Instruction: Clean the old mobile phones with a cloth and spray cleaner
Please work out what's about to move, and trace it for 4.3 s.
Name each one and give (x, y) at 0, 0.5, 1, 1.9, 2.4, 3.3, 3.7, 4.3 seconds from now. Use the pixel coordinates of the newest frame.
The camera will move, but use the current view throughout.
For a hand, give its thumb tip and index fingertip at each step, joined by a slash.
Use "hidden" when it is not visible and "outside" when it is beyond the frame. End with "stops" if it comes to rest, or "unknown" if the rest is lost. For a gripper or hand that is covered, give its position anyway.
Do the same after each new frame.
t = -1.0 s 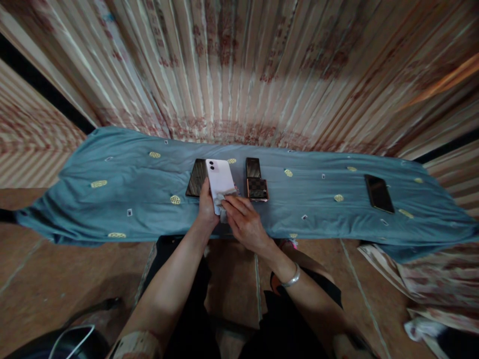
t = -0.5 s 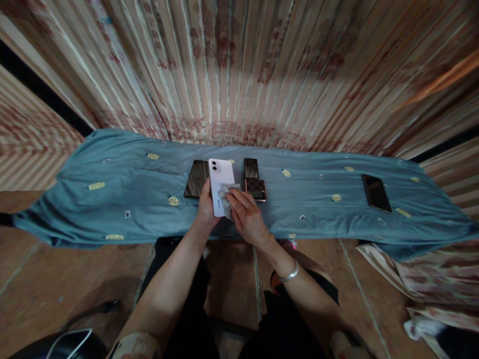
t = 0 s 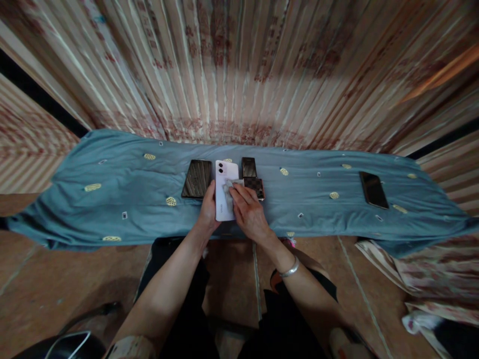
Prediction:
white smartphone: (227, 190) (230, 193) (236, 201) (242, 209) (241, 204) (230, 196) (221, 191) (214, 190)
small grey cleaning cloth: (231, 189) (225, 191) (232, 182) (239, 183) (247, 177) (237, 185) (230, 196) (226, 211)
left hand: (215, 181)/(230, 178) (219, 184)/(229, 180) (229, 191)/(237, 184) (236, 195)/(245, 188) (233, 193)/(243, 190) (219, 185)/(232, 177) (210, 181)/(227, 176) (199, 181)/(220, 175)
right hand: (234, 203)/(226, 188) (231, 208)/(218, 193) (237, 196)/(227, 179) (244, 190)/(234, 175) (251, 188)/(245, 168) (240, 193)/(237, 177) (236, 203)/(229, 186) (236, 218)/(223, 199)

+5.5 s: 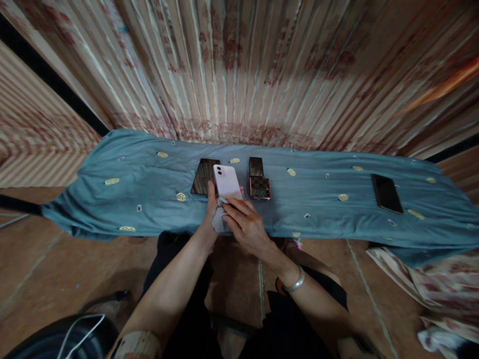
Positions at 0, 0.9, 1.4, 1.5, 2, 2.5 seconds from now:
small grey cleaning cloth: (220, 215) (233, 196) (234, 192) (235, 188) (240, 187) (245, 183)
right hand: (225, 216)/(218, 206) (236, 197)/(229, 184) (238, 196)/(231, 183) (239, 195)/(232, 183) (244, 192)/(238, 177) (251, 188)/(244, 172)

